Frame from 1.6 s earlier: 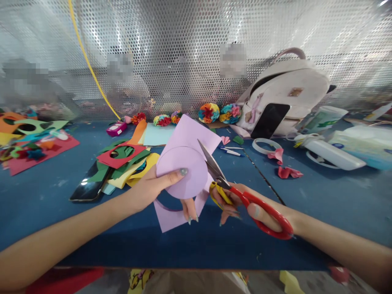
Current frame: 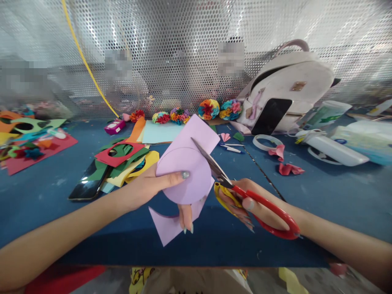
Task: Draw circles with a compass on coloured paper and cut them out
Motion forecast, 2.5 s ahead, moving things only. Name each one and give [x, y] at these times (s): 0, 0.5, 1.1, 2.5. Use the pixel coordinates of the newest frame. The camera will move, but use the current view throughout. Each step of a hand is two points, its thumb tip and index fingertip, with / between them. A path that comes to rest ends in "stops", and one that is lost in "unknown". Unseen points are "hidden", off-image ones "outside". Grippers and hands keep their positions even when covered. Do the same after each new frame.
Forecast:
lilac paper sheet with a drawn circle: [185, 172] [182, 172] [178, 167] [187, 176]
left hand: [190, 174]/[193, 214] [191, 172]/[193, 194] [182, 164]/[190, 179] [194, 171]/[197, 207]
right hand: [254, 206]/[242, 212] [249, 204]/[240, 207] [237, 200]/[238, 203] [246, 205]/[234, 210]

